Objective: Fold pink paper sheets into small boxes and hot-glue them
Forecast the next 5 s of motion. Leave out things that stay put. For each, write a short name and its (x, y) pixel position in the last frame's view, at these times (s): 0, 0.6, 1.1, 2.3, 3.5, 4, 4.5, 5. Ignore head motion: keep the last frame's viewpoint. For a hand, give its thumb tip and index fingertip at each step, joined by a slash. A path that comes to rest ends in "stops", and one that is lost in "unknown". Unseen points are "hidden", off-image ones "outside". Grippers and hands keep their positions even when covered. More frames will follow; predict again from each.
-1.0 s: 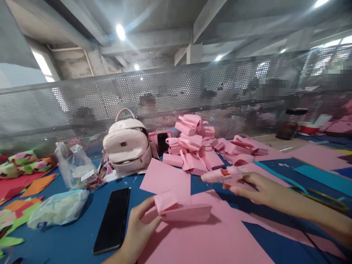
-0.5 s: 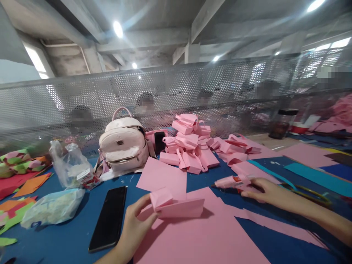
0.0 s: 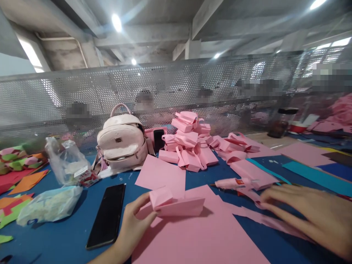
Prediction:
folded pink paper box: (176, 204) (173, 207) (171, 203) (170, 204) (161, 240) (157, 253) (158, 254) (159, 256)
left hand: (157, 208)/(157, 195) (155, 212)/(149, 188) (158, 216)/(156, 196) (161, 218)/(161, 202) (165, 219)/(163, 233) (166, 230)/(159, 241) (166, 229)/(162, 237) (166, 235)/(160, 240)
right hand: (258, 202)/(259, 206) (179, 193)/(182, 195) (180, 191)/(184, 194) (179, 195)/(182, 196) (173, 223)/(177, 225) (170, 225)/(172, 231) (170, 225)/(174, 231) (171, 227)/(175, 232)

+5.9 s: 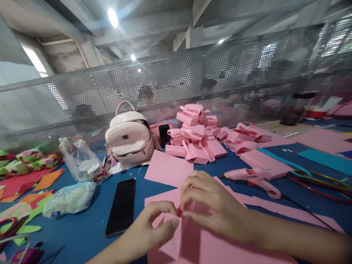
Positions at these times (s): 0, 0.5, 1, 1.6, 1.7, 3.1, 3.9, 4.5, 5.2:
folded pink paper box: (176, 236) (169, 196) stops
left hand: (178, 219)/(175, 227) (166, 194)/(163, 211) (168, 195)/(164, 212) (169, 197)/(165, 214) (168, 196)/(164, 214) (167, 194)/(163, 210) (165, 193)/(162, 209) (176, 223)/(169, 211) (177, 218)/(174, 214)
right hand: (182, 212)/(184, 209) (180, 206)/(180, 209) (181, 206)/(179, 212) (181, 209)/(179, 214) (180, 208)/(179, 214) (179, 209)/(177, 215) (179, 207)/(176, 213) (180, 206)/(178, 211) (179, 210)/(177, 214)

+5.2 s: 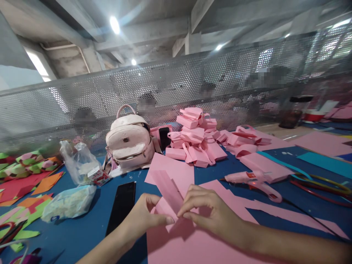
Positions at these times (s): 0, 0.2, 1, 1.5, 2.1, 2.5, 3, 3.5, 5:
folded pink paper box: (169, 201) (169, 201) (172, 206) (175, 208) (176, 212) (176, 216) (178, 221) (178, 221) (175, 214)
left hand: (178, 222)/(175, 218) (178, 220)/(175, 218) (176, 225)/(168, 218) (176, 211)/(166, 230) (178, 212)/(161, 229) (178, 211)/(160, 231) (179, 215)/(157, 232) (180, 216)/(160, 236) (175, 207)/(161, 230)
right hand: (180, 214)/(178, 218) (180, 213)/(178, 218) (180, 213)/(180, 219) (180, 209)/(180, 217) (179, 213)/(178, 218) (180, 216)/(177, 219) stops

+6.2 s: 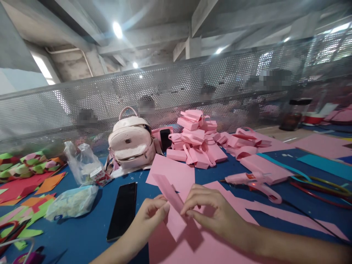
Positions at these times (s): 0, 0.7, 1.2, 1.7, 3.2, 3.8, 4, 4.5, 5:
folded pink paper box: (173, 208) (186, 226) (204, 217) (188, 192) (189, 198) (189, 197) (189, 197) (188, 198) (187, 201)
left hand: (172, 200)/(163, 225) (182, 250)/(191, 236) (200, 235)/(184, 183) (182, 198)/(182, 180) (188, 206)/(186, 188) (183, 204)/(182, 199) (182, 203)/(182, 201) (182, 205)/(184, 206) (186, 208)/(187, 209)
right hand: (183, 212)/(182, 220) (198, 208)/(194, 211) (218, 216)/(217, 219) (201, 193)/(197, 195) (202, 202)/(196, 206) (202, 200)/(196, 203) (202, 200)/(196, 202) (202, 200)/(195, 202) (201, 211)/(193, 212)

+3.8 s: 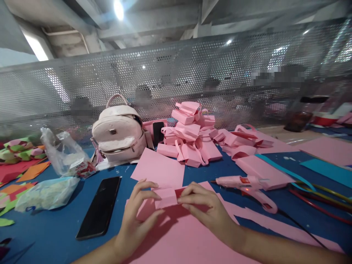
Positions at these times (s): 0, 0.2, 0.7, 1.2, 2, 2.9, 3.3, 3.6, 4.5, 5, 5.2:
folded pink paper box: (168, 199) (168, 199) (167, 200) (165, 204) (164, 205) (164, 209) stops
left hand: (160, 206)/(159, 200) (158, 205)/(159, 203) (160, 206)/(161, 209) (163, 211)/(163, 212) (168, 215)/(164, 210) (172, 222)/(167, 214) (170, 217)/(169, 212) (163, 216)/(170, 211) (172, 219)/(172, 211) (162, 214)/(172, 213) (160, 215)/(171, 213)
right hand: (182, 203)/(175, 206) (182, 203)/(175, 205) (182, 204)/(175, 205) (179, 216)/(169, 216) (179, 215)/(169, 217) (177, 222)/(168, 227) (177, 222)/(168, 226) (178, 220)/(167, 223) (177, 221)/(169, 227) (178, 219)/(166, 225) (178, 218)/(167, 224)

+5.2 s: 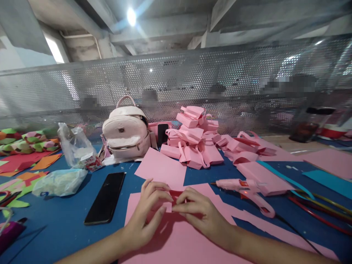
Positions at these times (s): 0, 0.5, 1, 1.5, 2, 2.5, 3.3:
folded pink paper box: (168, 202) (170, 201) (170, 203) (172, 200) (170, 197) (173, 194) (173, 193)
left hand: (163, 206)/(173, 205) (170, 207)/(176, 202) (172, 207)/(176, 204) (167, 207)/(177, 203) (170, 203)/(172, 205) (166, 196)/(170, 203) (172, 196)/(169, 202)
right hand: (179, 211)/(169, 214) (175, 209)/(169, 212) (177, 210)/(171, 214) (178, 207)/(173, 212) (178, 206)/(174, 210) (179, 205)/(176, 206) (181, 205)/(177, 206)

